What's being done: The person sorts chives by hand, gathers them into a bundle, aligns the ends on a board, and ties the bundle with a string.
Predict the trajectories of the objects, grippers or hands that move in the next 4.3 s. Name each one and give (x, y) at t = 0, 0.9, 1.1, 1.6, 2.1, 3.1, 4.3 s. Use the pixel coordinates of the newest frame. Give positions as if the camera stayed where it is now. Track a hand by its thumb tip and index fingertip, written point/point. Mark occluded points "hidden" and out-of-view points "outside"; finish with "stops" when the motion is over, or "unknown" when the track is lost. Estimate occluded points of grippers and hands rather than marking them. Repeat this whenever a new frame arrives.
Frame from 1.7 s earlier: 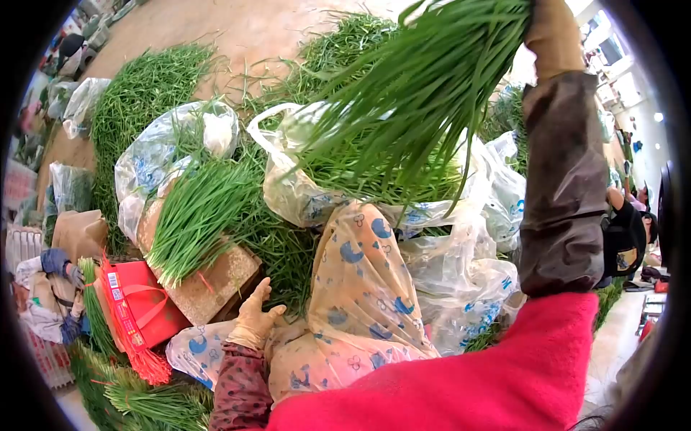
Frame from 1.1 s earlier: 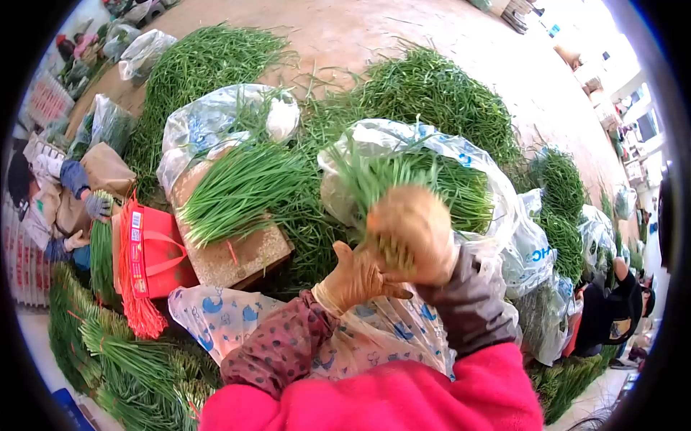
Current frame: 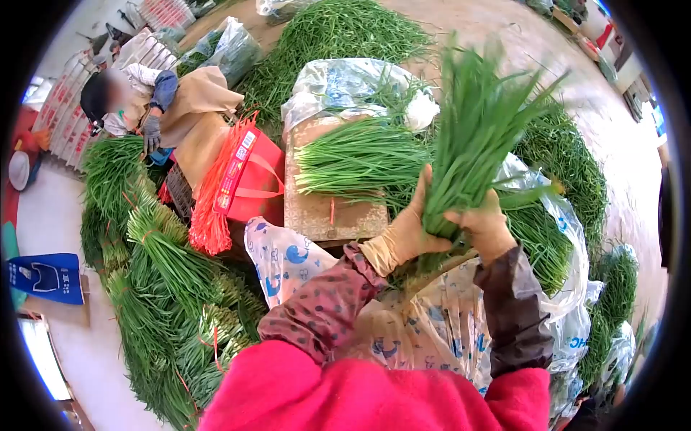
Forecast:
bunch of green chives: (462, 167) (360, 132) (372, 150) (358, 286) (373, 243) (363, 300) (338, 299)
left hand: (451, 246)/(431, 169) (356, 197)/(334, 152) (332, 237)/(333, 198) (372, 280)/(401, 267) (366, 278)/(389, 264) (341, 353)/(351, 309) (322, 346)/(330, 310)
right hand: (445, 215)/(446, 175) (336, 154)/(340, 141) (360, 173)/(359, 159) (345, 310)/(329, 289) (397, 298)/(389, 265) (477, 205)/(467, 202) (417, 255)/(431, 232)

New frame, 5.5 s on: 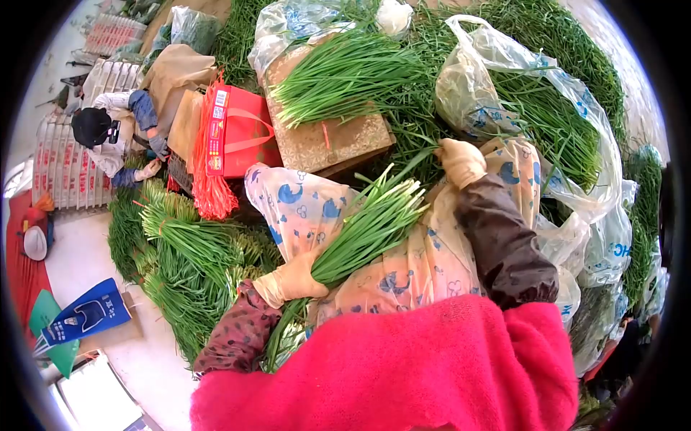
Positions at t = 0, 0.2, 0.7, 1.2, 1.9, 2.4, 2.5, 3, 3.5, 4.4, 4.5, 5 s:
bunch of green chives: (351, 246) (350, 247) (346, 245) (342, 221) (347, 223) (348, 226) (348, 224) (347, 226) stops
loose chive leaf: (416, 162) (424, 139) hidden hidden hidden hidden hidden hidden hidden hidden hidden hidden
left hand: (332, 290)/(342, 249) (330, 295)/(340, 251) (333, 271)/(340, 225) (301, 258)/(318, 222) (301, 253)/(322, 228) (300, 253)/(319, 226) (299, 254)/(319, 228) (302, 253)/(324, 226) (306, 255)/(323, 223) (304, 254)/(326, 228) stops
right hand: (438, 151)/(438, 148) (464, 129)/(469, 131) (352, 228)/(336, 200) (507, 108)/(497, 101) (393, 194)/(394, 163) (417, 189)/(409, 157) (390, 209)/(382, 167) (374, 206)/(371, 178) (392, 156)/(389, 152) (397, 180)/(397, 183) (426, 156)/(421, 163) (378, 174)/(387, 186)

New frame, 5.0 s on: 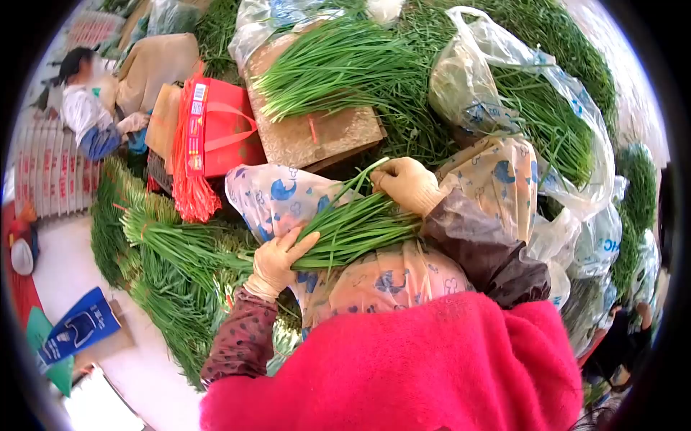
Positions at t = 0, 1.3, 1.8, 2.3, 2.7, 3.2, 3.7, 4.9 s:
bunch of green chives: (343, 232) (320, 207) (317, 203) (307, 198) (300, 193) (307, 190) (315, 188) (283, 188)
left hand: (296, 257)/(320, 234) (302, 257)/(317, 237) (292, 255)/(313, 234) (288, 248)/(306, 236) (282, 245)/(307, 234) (286, 242)/(311, 236) (290, 239)/(312, 233) (273, 244)/(305, 221)
right hand: (374, 174)/(383, 185) (372, 148)/(374, 107) (410, 101)/(411, 97) (417, 123)/(411, 121) (368, 169)/(372, 156) (360, 175)/(374, 157) (378, 151)/(386, 154) (348, 201)/(339, 209)

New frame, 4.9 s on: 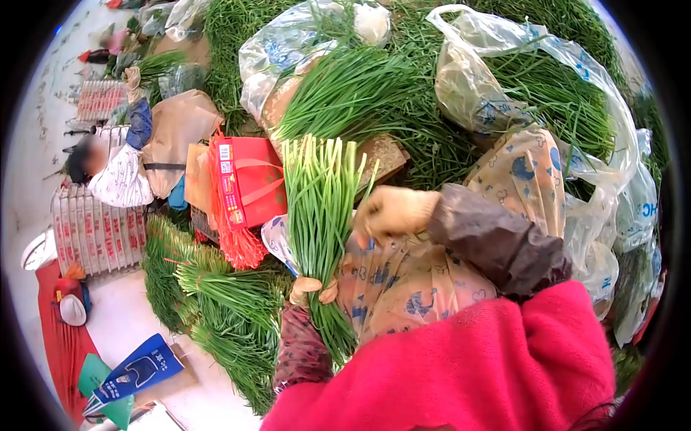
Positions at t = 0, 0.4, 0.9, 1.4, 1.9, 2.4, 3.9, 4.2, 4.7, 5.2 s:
bunch of green chives: (318, 232) (337, 230) (355, 247) (370, 261) (340, 260) (390, 263) (407, 261) (399, 260) (404, 273) (363, 52)
left hand: (317, 284)/(345, 258) (338, 294)/(359, 265) (359, 305)/(369, 269) (360, 320)/(370, 280) (347, 330)/(362, 287) (334, 340)/(326, 276) (414, 302)/(404, 255) (404, 305)/(405, 255) (418, 301)/(418, 252) (350, 263)/(331, 215)
right hand: (376, 237)/(370, 245) (396, 173)/(386, 180) (385, 196)/(386, 171) (406, 136)/(411, 124) (412, 198)/(416, 172) (415, 157)/(364, 185) (448, 163)/(442, 157) (466, 254)/(440, 183) (388, 253)/(380, 222) unknown

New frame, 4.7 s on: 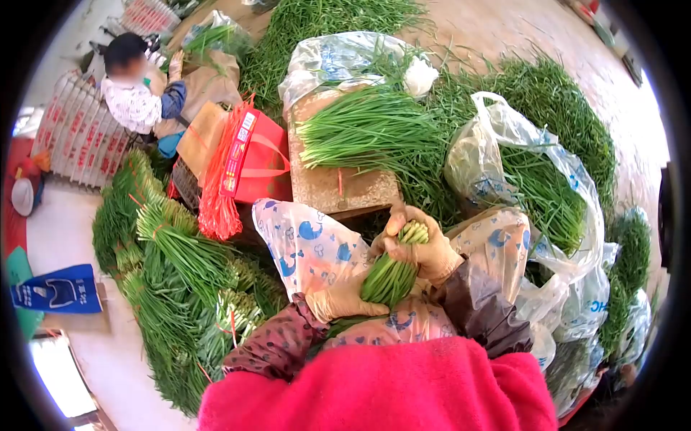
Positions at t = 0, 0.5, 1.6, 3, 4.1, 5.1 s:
bunch of green chives: (389, 280) (452, 101) (311, 173) (303, 209) (321, 201) (325, 231)
left hand: (388, 312)/(395, 273) (331, 263)/(328, 216) (276, 130)/(268, 106) (235, 189)/(236, 176) (266, 180)/(246, 152) (250, 228)/(228, 180)
right hand: (393, 251)/(392, 226) (505, 24)/outside (396, 240)/(385, 188) (403, 241)/(401, 246) (355, 241)/(357, 246) (449, 245)/(449, 234)

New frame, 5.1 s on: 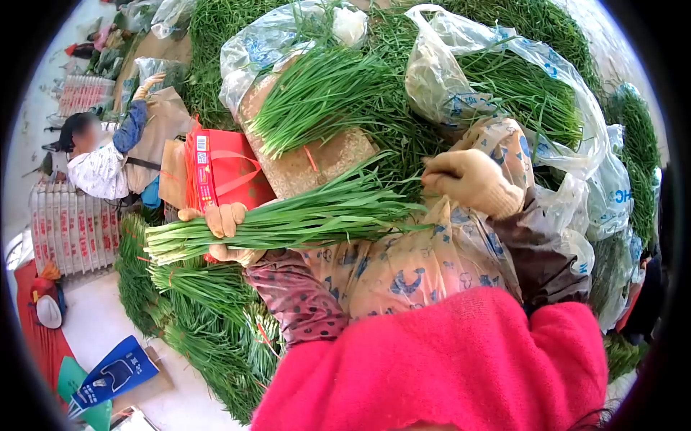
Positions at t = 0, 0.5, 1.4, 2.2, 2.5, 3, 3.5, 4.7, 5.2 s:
bunch of green chives: (292, 221) (275, 222) (358, 125) (334, 102) (333, 104) (334, 104) (336, 104) (305, 104) (295, 117)
thin chive piece: hidden hidden hidden hidden hidden (281, 114) (222, 183) hidden hidden
left hand: (219, 250)/(183, 216) (216, 243)/(184, 212) (292, 142)/(285, 131) (298, 117)/(295, 114) (299, 112)/(297, 111) (280, 112)/(284, 114) (204, 201)/(199, 209) (293, 131)/(288, 105) (294, 127)/(282, 105)
right hand: (431, 184)/(428, 171) (386, 193)/(383, 194) (355, 162)/(354, 144) (330, 116)/(336, 98) (331, 116)/(337, 97) (332, 117)/(340, 97) (334, 119)/(341, 95) (316, 108)/(292, 93) (265, 90)/(251, 94)

